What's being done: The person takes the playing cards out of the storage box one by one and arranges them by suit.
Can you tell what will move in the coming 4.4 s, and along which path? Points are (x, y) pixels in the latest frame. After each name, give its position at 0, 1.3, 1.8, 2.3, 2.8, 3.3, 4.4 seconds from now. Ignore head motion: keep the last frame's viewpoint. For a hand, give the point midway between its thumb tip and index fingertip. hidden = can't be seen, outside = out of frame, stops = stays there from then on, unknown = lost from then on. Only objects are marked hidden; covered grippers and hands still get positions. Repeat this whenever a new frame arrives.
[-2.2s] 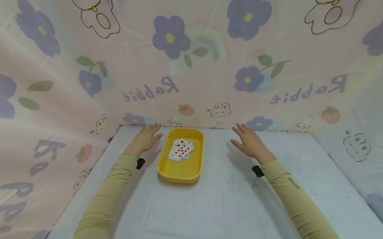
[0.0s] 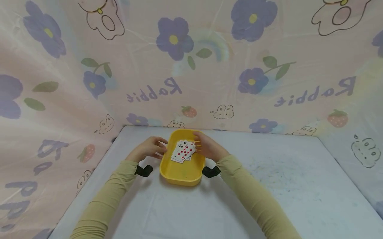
eight of diamonds playing card: (183, 153) (178, 162) (174, 164) (174, 167) (177, 157) (188, 149) (211, 147)
right hand: (196, 136) (188, 147) (185, 151) (178, 161) (183, 155) (194, 143) (219, 142)

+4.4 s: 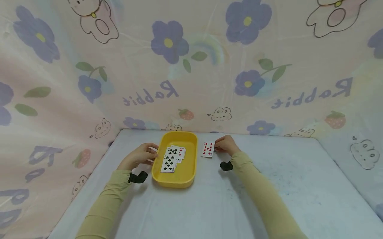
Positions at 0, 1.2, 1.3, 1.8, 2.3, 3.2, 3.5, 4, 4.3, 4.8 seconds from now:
right hand: (217, 145) (206, 128) (199, 127) (178, 142) (177, 151) (177, 151) (179, 150) (179, 150) (179, 151) (175, 156)

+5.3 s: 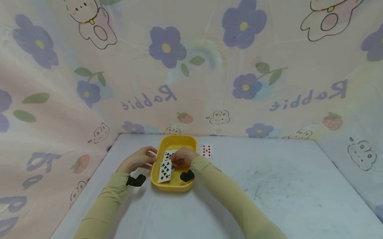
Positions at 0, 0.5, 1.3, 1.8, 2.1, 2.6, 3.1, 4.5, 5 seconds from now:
eight of clubs playing card: (165, 171) (183, 148) (222, 148) (225, 150) (223, 151) stops
right hand: (171, 161) (190, 138) (230, 141) (233, 143) (231, 144) (231, 144) (231, 144) (180, 148) (178, 152)

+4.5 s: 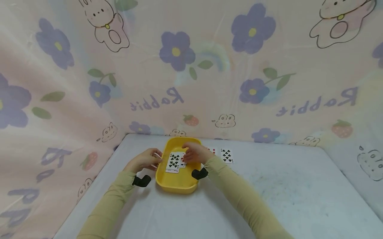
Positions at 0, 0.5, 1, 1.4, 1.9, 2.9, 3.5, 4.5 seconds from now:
ten of diamonds playing card: (182, 159) (182, 159) (182, 159) (183, 158) (179, 160) (186, 147) (213, 152) (215, 172)
right hand: (185, 150) (183, 153) (188, 149) (187, 149) (183, 157) (196, 146) (221, 161) (222, 179)

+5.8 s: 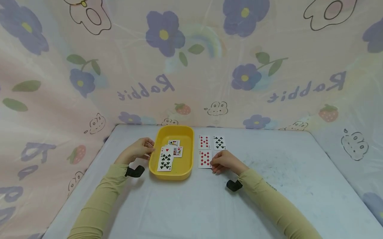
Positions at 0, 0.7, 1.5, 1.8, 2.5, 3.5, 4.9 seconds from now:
ten of clubs playing card: (166, 162) (166, 162) (166, 162) (166, 162) (161, 162) (162, 157) (216, 151)
right hand: (213, 165) (214, 159) (173, 139) (173, 146) (172, 149) (172, 150) (223, 143)

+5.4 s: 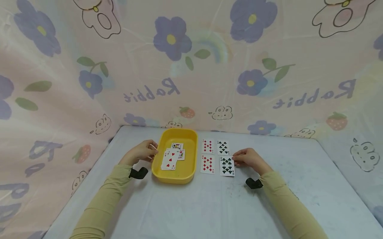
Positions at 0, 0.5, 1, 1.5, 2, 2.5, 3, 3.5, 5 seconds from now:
queen of diamonds playing card: (181, 155) (181, 155) (181, 155) (181, 155) (181, 155) (181, 155) (181, 155) (177, 156) (211, 152)
right hand: (235, 158) (234, 159) (234, 159) (222, 143) (187, 134) (182, 139) (182, 142) (176, 148) (219, 157)

